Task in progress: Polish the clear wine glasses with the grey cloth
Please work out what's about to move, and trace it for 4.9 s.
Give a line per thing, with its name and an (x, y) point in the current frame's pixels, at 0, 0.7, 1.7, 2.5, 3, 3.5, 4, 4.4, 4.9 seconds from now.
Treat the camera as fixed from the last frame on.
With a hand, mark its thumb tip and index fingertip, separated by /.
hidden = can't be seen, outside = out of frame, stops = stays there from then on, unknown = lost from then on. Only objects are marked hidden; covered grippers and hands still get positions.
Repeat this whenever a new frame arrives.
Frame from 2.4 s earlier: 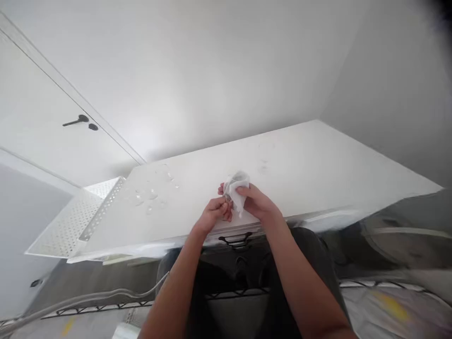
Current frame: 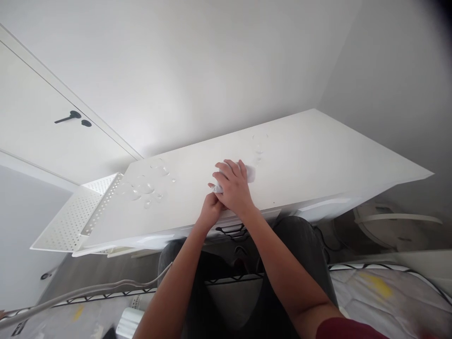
grey cloth: (239, 176) (214, 178) (216, 192) (216, 183) (227, 175) (221, 175) (225, 177) (228, 177) (224, 179)
clear wine glass: (225, 183) (211, 181) (211, 182) (206, 173) (201, 174) (199, 175) (198, 179) stops
left hand: (227, 199)/(227, 203) (217, 188)/(221, 195) (197, 174)/(213, 169) (194, 166)/(204, 164) (203, 174)/(196, 164) (202, 176)/(193, 166) (196, 181)/(193, 169) stops
right hand: (213, 183)/(210, 180) (222, 172)/(208, 176) (215, 181)/(217, 190) (215, 179)/(216, 182) (228, 168)/(225, 167) (217, 175)/(222, 169) (217, 178)/(222, 175) (216, 176)/(221, 179) (218, 179)/(220, 176)

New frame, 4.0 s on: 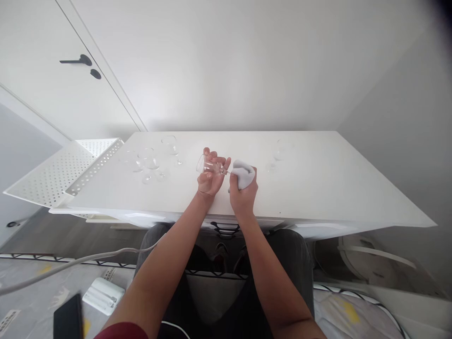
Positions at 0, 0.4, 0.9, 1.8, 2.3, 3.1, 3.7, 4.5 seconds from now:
grey cloth: (243, 173) (246, 175) (242, 175) (251, 188) (236, 194) (270, 188) (278, 190) (276, 183)
clear wine glass: (213, 168) (213, 169) (212, 167) (234, 167) (240, 170) (285, 165) (301, 165) (299, 152)
left hand: (213, 170)/(209, 156) (211, 169)/(208, 157) (211, 168)/(210, 157) (241, 168)/(236, 157) (249, 173)/(240, 157) (246, 167)/(245, 158) (244, 166)/(244, 163) (244, 166)/(244, 165)
right hand: (235, 172)/(239, 171) (235, 170)/(236, 175) (236, 174)/(237, 171) (260, 193)/(246, 177) (243, 198)/(232, 188) (278, 195)/(269, 184) (286, 199)/(276, 194) (283, 189)/(279, 182)

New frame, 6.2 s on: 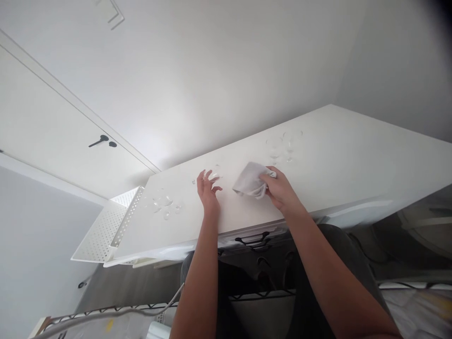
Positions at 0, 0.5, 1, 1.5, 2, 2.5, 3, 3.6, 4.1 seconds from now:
grey cloth: (252, 180) (239, 177) (237, 181) (238, 187) (239, 186) (238, 188) (238, 189) (234, 186) (238, 186)
clear wine glass: (209, 177) (220, 180) (230, 177) (230, 183) (232, 182) (229, 185) (227, 185) (226, 183) (231, 184)
left hand: (206, 177)/(205, 171) (224, 179)/(220, 171) (226, 181)/(230, 171) (223, 179)/(231, 177) (226, 180)/(232, 175) (226, 181)/(233, 176) (223, 180)/(232, 176) (222, 181)/(230, 177) (227, 181)/(235, 174)
right hand: (260, 174)/(260, 173) (239, 188)/(237, 178) (241, 191)/(240, 167) (238, 195)/(227, 179) (237, 195)/(225, 187) (238, 196)/(228, 185) (237, 198)/(225, 188) (232, 199)/(221, 184) (236, 190)/(229, 175)

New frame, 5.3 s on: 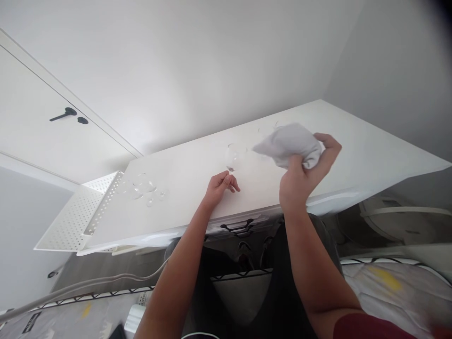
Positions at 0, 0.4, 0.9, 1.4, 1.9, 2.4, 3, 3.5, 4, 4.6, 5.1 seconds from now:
grey cloth: (291, 145) (243, 159) (248, 176) (245, 167) (243, 172) (230, 173) (235, 182) (227, 174) (254, 162) (240, 171) (244, 171)
clear wine glass: (232, 160) (229, 161) (241, 174) (243, 170) (236, 174) (218, 169) (223, 169) (219, 169) (217, 166) (218, 170) (217, 172)
left hand: (232, 176)/(233, 186) (229, 176)/(230, 187) (238, 188)/(237, 198) (239, 187)/(238, 197) (238, 187)/(238, 193) (238, 183)/(235, 188) (210, 171)/(221, 159) (213, 169)/(219, 161) (207, 167)/(207, 156) (220, 175)/(215, 161) (211, 176)/(216, 163)
right hand: (295, 156)/(309, 129) (261, 154)/(238, 146) (250, 182)/(239, 155) (235, 172)/(241, 153) (245, 166)/(229, 161) (226, 180)/(223, 166) (231, 180)/(228, 188) (225, 182)/(229, 180) (247, 158)/(247, 156) (234, 164)/(235, 174) (239, 165)/(237, 176)

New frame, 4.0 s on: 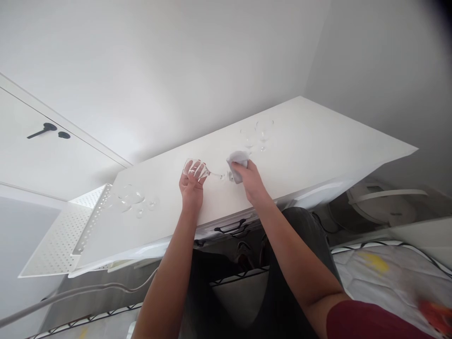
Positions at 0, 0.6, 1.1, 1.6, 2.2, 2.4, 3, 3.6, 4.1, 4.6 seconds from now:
grey cloth: (238, 164) (226, 174) (229, 174) (231, 172) (213, 199) (212, 196) (218, 194) (261, 177) (264, 178) (239, 176)
clear wine glass: (201, 171) (202, 176) (201, 178) (197, 175) (197, 175) (200, 174) (212, 166) (269, 143) (275, 142) (269, 142)
left hand: (191, 173)/(192, 162) (205, 180)/(200, 166) (195, 183)/(201, 168) (186, 178)/(195, 166) (203, 176)/(192, 159) (207, 177)/(196, 160) (218, 178)/(203, 157) (206, 170)/(212, 180) (207, 170)/(213, 180) (203, 171)/(207, 185)
right hand: (231, 161)/(231, 158) (219, 168)/(221, 178) (224, 168)/(223, 179) (226, 162)/(226, 174) (214, 199)/(209, 191) (215, 199)/(210, 185) (224, 196)/(222, 186) (263, 177)/(265, 174) (263, 177)/(268, 174) (241, 180)/(243, 181)

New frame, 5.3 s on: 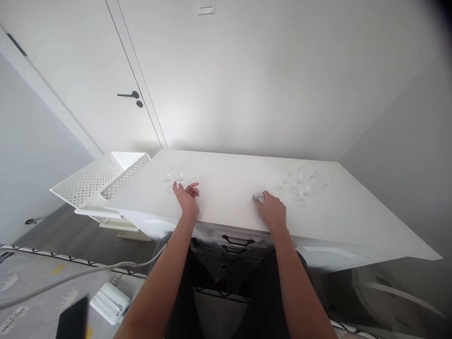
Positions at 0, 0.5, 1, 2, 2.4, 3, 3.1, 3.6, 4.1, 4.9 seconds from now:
grey cloth: (259, 199) (264, 196) (254, 197) (241, 178) (237, 185) (239, 190) (239, 189) (240, 189) (239, 190) (250, 185)
clear wine glass: (180, 177) (206, 172) (219, 180) (225, 182) (229, 182) (231, 183) (230, 181) (231, 182) (231, 183) (242, 192)
left hand: (180, 182)/(177, 181) (196, 171)/(204, 171) (224, 179)/(221, 173) (231, 180)/(227, 175) (236, 186)/(236, 177) (232, 181)/(238, 176) (232, 182)/(236, 175) (234, 185)/(236, 177) (234, 185)/(236, 179) (242, 192)/(247, 191)
right hand: (259, 200)/(262, 203) (263, 194)/(260, 193) (258, 195)/(260, 193) (244, 187)/(251, 181) (242, 193)/(242, 170) (244, 196)/(245, 177) (244, 196)/(244, 178) (243, 195)/(247, 175) (243, 197)/(243, 177) (248, 185)/(245, 177)

